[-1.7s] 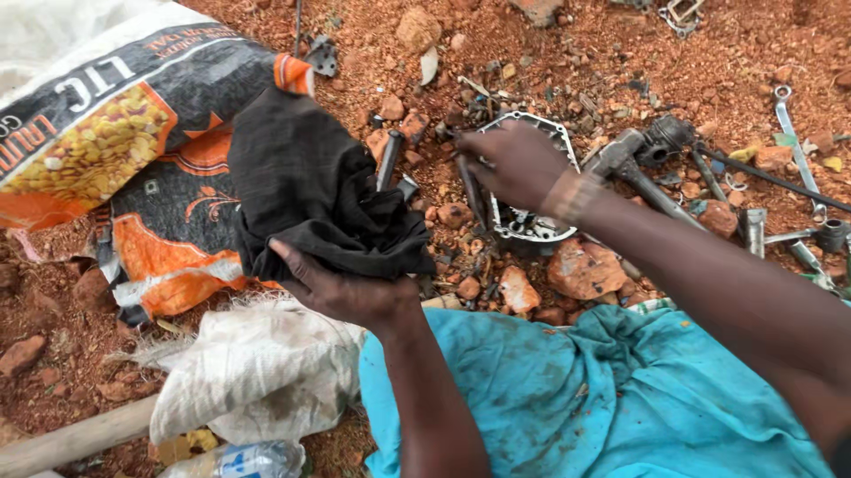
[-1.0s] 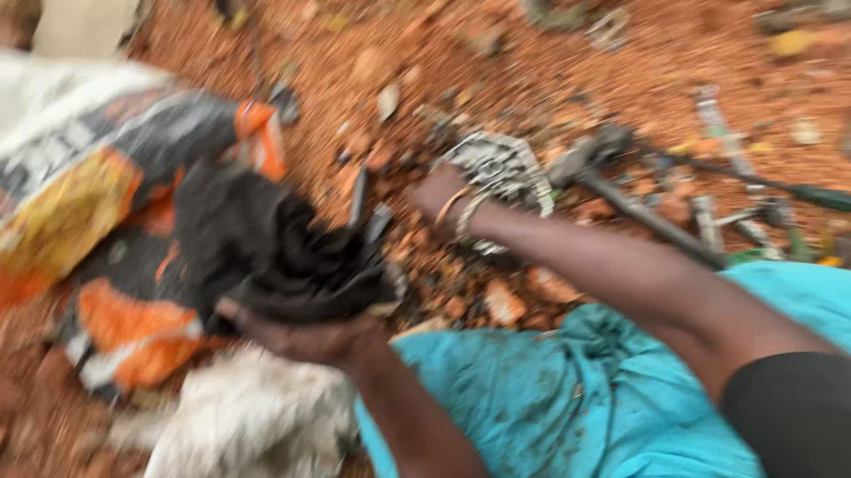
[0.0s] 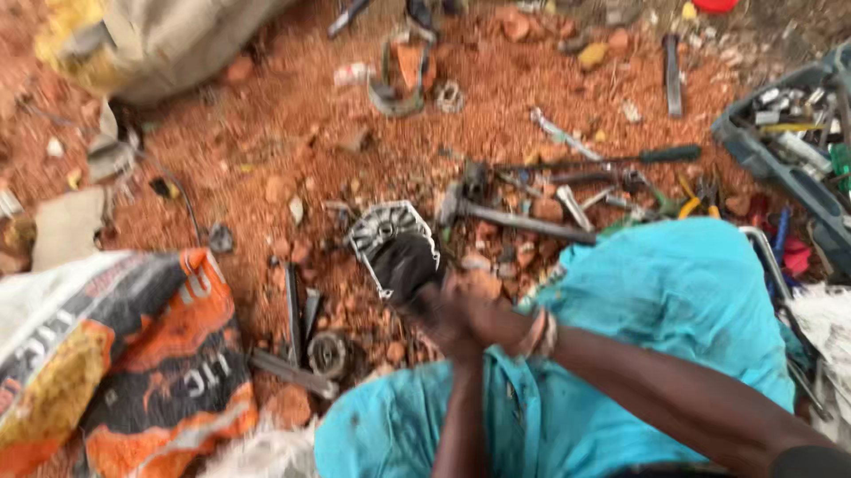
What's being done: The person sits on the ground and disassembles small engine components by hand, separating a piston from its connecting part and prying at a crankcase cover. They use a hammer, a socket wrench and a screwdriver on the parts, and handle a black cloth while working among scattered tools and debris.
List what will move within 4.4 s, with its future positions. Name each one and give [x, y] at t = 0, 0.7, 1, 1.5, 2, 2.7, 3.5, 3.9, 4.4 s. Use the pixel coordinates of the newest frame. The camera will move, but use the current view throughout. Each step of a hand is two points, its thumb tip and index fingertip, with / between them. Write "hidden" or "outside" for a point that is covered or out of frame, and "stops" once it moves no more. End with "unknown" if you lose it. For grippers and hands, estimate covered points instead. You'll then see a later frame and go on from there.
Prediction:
black cloth: [410, 270] [420, 255] [412, 298] [470, 277] [504, 258] [386, 313] [322, 293] [328, 292] [395, 285]
left hand: [444, 281]/[415, 263] [433, 288]/[420, 269] [381, 283]/[391, 273] [470, 279]/[449, 244] [499, 290]/[499, 266] [400, 293]/[379, 302] [339, 286]/[320, 280] [316, 276]/[316, 273] [396, 291]/[367, 279]
right hand: [445, 309]/[430, 296] [423, 289]/[409, 237] [470, 317]/[439, 309] [486, 263]/[460, 271] [503, 251]/[506, 228] [450, 244]/[458, 245] [435, 287]/[436, 286] [459, 230]/[461, 216] [412, 314]/[391, 313]

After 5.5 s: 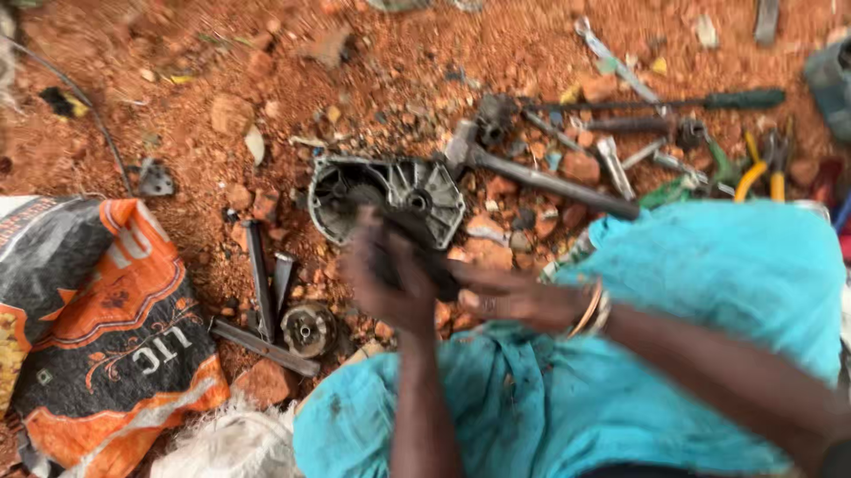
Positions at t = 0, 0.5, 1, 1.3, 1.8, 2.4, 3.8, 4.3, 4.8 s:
black cloth: [406, 252] [310, 199] [314, 194] [310, 190] [341, 184] [350, 182] [353, 183] stops
metal crankcase cover with gear: [387, 202] [397, 200] [405, 197] [404, 196] [433, 198] stops
steel hammer: [529, 175] [522, 170] [526, 165] [535, 129] [651, 133] [509, 196] [524, 157] [506, 206] [532, 177]
left hand: [392, 233]/[369, 217] [326, 190]/[293, 189] [333, 193]/[312, 206] [337, 186]/[310, 189] [357, 194]/[334, 171] [365, 172]/[346, 170] [373, 171]/[351, 166] [373, 167]/[349, 167] [377, 160]/[351, 163]
right hand: [474, 296]/[457, 264] [552, 176]/[556, 165] [561, 189]/[564, 157] [560, 187]/[561, 171] [649, 210]/[637, 202] [556, 213]/[557, 188] [549, 189]/[559, 175] [548, 213]/[541, 192] [562, 201]/[557, 177]

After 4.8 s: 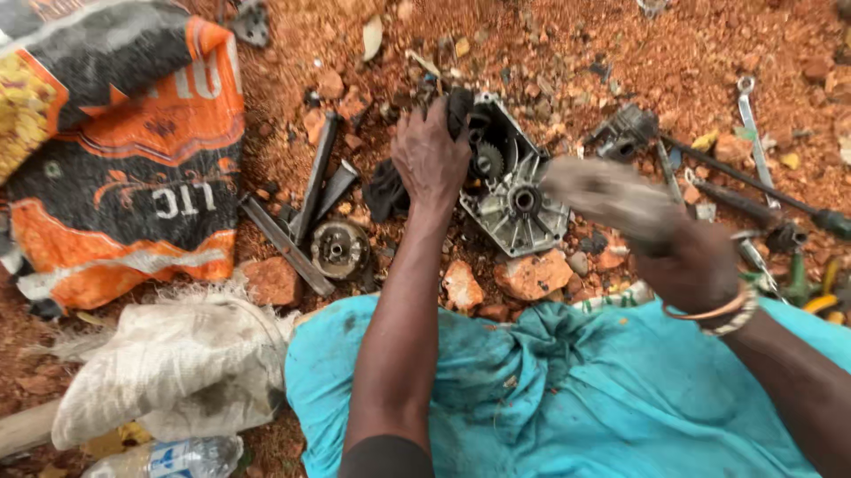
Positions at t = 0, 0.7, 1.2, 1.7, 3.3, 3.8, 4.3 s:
black cloth: [439, 133] [441, 134] [439, 131] [435, 131] [389, 112] [406, 152] [357, 141]
steel hammer: [625, 206] [565, 226] [557, 233] [601, 195] [589, 184] [630, 206] [630, 206]
left hand: [471, 116]/[443, 106] [466, 115]/[444, 110] [457, 113]/[443, 118] [455, 117]/[438, 116] [421, 111]/[398, 100] [403, 163]/[368, 142] [355, 119]/[328, 118]
right hand: [636, 242]/[644, 218] [606, 256]/[593, 226] [598, 261]/[598, 249] [619, 237]/[613, 206] [562, 243]/[575, 202] [578, 394]/[534, 318] [800, 320]/[819, 324]

